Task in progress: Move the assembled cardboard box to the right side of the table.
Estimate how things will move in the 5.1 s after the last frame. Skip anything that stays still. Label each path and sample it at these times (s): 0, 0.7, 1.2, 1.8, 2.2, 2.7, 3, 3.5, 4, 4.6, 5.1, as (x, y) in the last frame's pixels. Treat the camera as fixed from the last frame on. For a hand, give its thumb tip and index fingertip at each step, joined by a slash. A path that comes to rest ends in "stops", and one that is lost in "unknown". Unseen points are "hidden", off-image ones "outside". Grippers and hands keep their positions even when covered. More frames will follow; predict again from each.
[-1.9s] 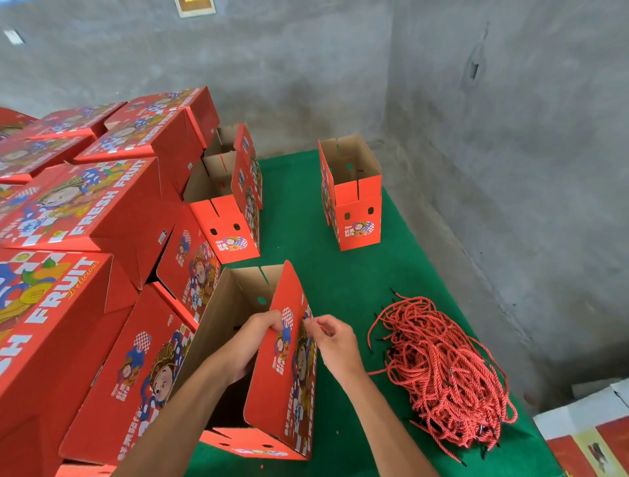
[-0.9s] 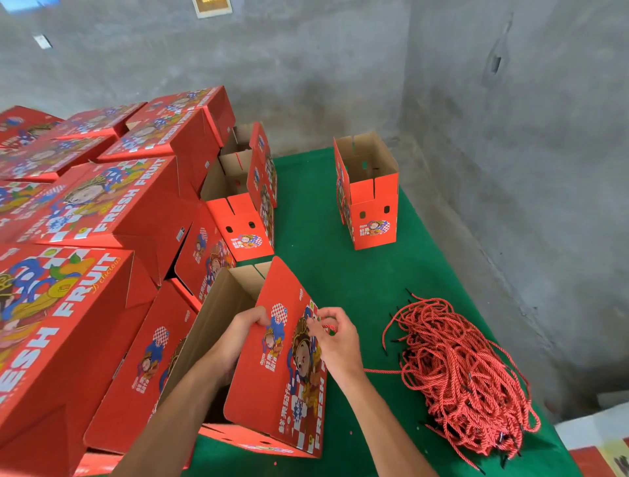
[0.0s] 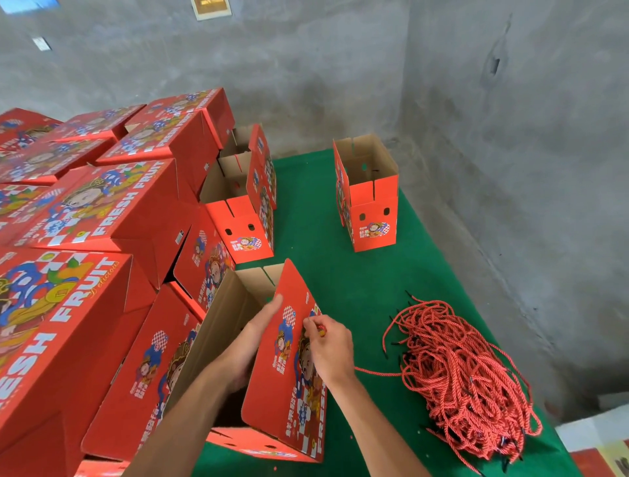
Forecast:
open red fruit box: (258, 362) (269, 365) (286, 363) (286, 363) (286, 363) (289, 356) (280, 349) (274, 348) (285, 343) (289, 340) (306, 319)
red rope handle: (366, 372) (383, 378) (381, 347) (374, 309) (359, 350) (356, 365) (337, 347) (329, 338) (333, 333) (338, 328) (346, 302)
left hand: (289, 301)/(305, 320) (304, 319)/(300, 330) (350, 283)/(355, 289) (339, 262)/(338, 251) (347, 267)/(347, 266) (328, 325)/(335, 341) (294, 294)/(309, 318) (272, 280)/(301, 314) (326, 355)/(320, 360) (329, 334)/(320, 358) (332, 271)/(344, 281)
right hand: (307, 318)/(302, 326) (327, 321)/(333, 352) (346, 249)/(347, 253) (389, 264)/(392, 278) (352, 298)/(344, 292) (343, 344)/(337, 339) (321, 345)/(316, 353) (307, 352)/(306, 359) (327, 356)/(322, 356) (343, 353)/(339, 365) (350, 348)/(349, 334)

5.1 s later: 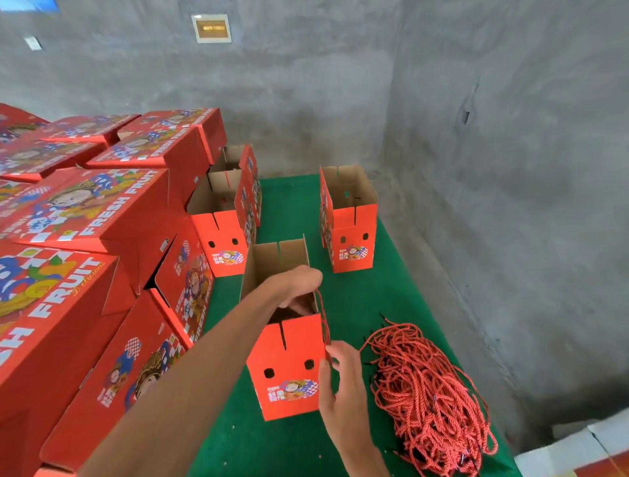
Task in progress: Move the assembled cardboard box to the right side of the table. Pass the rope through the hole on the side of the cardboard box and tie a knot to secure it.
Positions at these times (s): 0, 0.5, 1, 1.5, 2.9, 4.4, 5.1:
open red fruit box: (285, 332) (314, 306) (369, 281) (358, 237) stops
open red fruit box: (222, 222) (222, 222) (222, 222) (222, 222) (226, 217) (273, 349) (259, 353)
red rope handle: (324, 317) (368, 301) (408, 286) hidden hidden hidden hidden
left hand: (313, 287)/(324, 297) (337, 255)/(346, 267) (404, 247)/(398, 261) (359, 250)/(364, 242) (225, 225)/(224, 221) (302, 325)/(311, 327) (295, 345)/(284, 329)
right hand: (326, 361)/(326, 348) (310, 391)/(309, 346) (361, 348)/(357, 317) (357, 300)/(355, 278) (353, 344)/(353, 338) (330, 332)/(326, 329) (319, 327)/(313, 330)

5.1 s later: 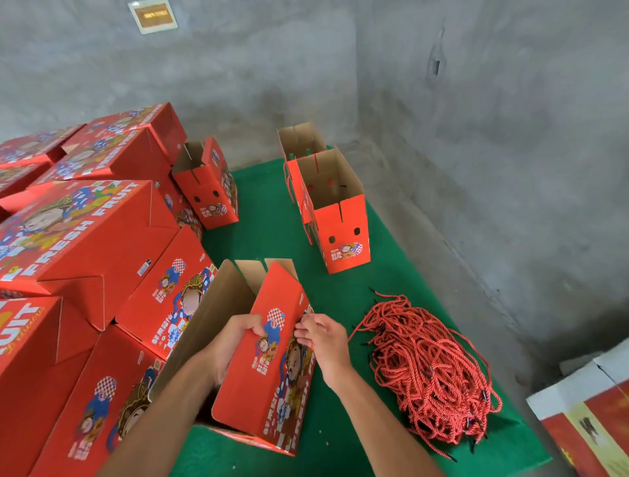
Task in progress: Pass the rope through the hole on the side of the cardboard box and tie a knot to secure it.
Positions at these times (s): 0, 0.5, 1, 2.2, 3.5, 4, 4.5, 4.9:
red rope handle: (353, 333) (355, 331) (356, 332) (299, 342) (298, 370) (304, 345) (303, 352) (297, 361)
left hand: (280, 341)/(269, 326) (286, 299)/(311, 332) (284, 325)/(285, 336) (276, 311)/(274, 295) (258, 344)/(267, 355) (259, 318)/(286, 358) (278, 368)/(273, 372) (231, 304)/(217, 278)
right hand: (304, 318)/(299, 322) (308, 327)/(304, 333) (316, 321)/(313, 347) (295, 293)/(300, 299) (289, 377)/(286, 384) (291, 370)/(288, 377) (291, 372)/(289, 382) (371, 294)/(368, 296)

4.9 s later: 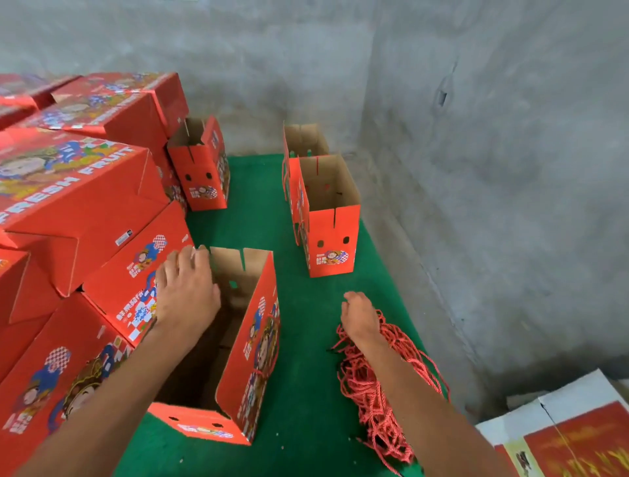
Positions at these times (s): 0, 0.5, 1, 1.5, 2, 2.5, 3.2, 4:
open red fruit box: (221, 346) (229, 332) (195, 358) (207, 377) (211, 377) (206, 376) (194, 378) (185, 382)
red rope handle: hidden hidden (350, 315) (326, 357) (334, 358) (332, 361) (334, 359) (290, 281)
left hand: (211, 291)/(201, 262) (231, 263)/(233, 248) (241, 374)/(262, 385) (251, 285)/(241, 296) (244, 327)/(257, 335) (243, 337)/(239, 356) (245, 336)/(248, 349) (287, 294)/(289, 292)
right hand: (351, 304)/(348, 305) (351, 304)/(354, 303) (342, 286)/(341, 296) (258, 320)/(258, 316) (275, 326)/(270, 336) (264, 338)/(262, 348) (267, 329)/(283, 357) (311, 239)/(313, 241)

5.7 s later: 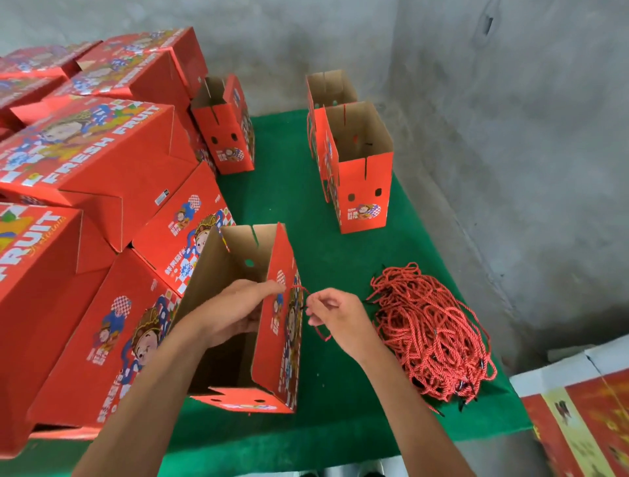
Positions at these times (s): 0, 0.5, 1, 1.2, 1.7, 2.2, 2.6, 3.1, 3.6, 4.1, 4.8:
open red fruit box: (244, 317) (235, 318) (227, 319) (230, 320) (227, 319) (241, 306) (306, 271) (358, 245) (368, 215) (353, 184) (355, 174)
red rope handle: hidden hidden hidden hidden hidden hidden hidden hidden (324, 229) (319, 198) (318, 183)
red rope handle: (320, 332) (290, 323) (287, 321) (291, 317) (292, 314) (293, 295) (355, 263) hidden hidden hidden hidden
red rope handle: hidden hidden hidden hidden hidden hidden hidden hidden hidden (386, 275) (362, 263)
right hand: (309, 302)/(307, 307) (269, 340)/(266, 343) (269, 333)/(265, 339) (272, 338)/(267, 343) (271, 347)/(270, 358) (291, 327)/(283, 326) (359, 296)/(349, 281) (364, 287)/(392, 254) (385, 257)/(412, 210) (391, 269)/(388, 267) (319, 233)/(323, 238)

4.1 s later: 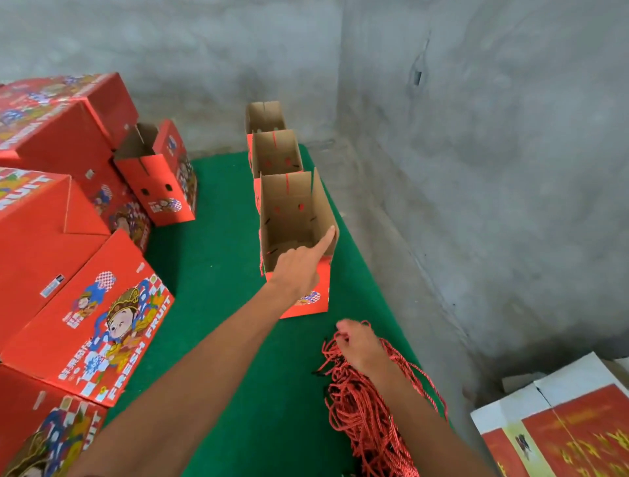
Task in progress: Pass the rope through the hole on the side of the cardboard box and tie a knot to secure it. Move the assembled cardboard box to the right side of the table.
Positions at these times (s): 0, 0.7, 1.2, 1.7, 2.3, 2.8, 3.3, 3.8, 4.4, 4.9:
open red fruit box: (297, 244) (299, 230) stops
open red fruit box: (158, 173) (158, 173) (151, 166) (163, 175) (210, 213) (193, 310) (173, 375) (174, 374) (175, 375) (179, 376)
red rope handle: (261, 258) (260, 241) stops
red rope handle: (337, 342) (310, 335) (169, 232) (191, 218) (187, 236) (255, 266) (291, 374) (290, 372) (288, 373) (284, 376)
left hand: (306, 270)/(332, 224) (248, 210)/(255, 196) (159, 180)/(148, 154) (151, 173)/(144, 152) (208, 195)/(208, 197) (172, 352)/(199, 327) (211, 314)/(212, 311) (189, 327)/(198, 332) (167, 298)/(201, 325) (192, 337)/(207, 347)
right hand: (341, 336)/(339, 333) (260, 303)/(266, 307) (175, 201)/(168, 202) (189, 180)/(179, 174) (200, 182)/(199, 185) (241, 251)/(238, 242) (239, 317)/(231, 320) (230, 328)/(222, 336) (227, 331)/(217, 343) (218, 329)/(224, 354)

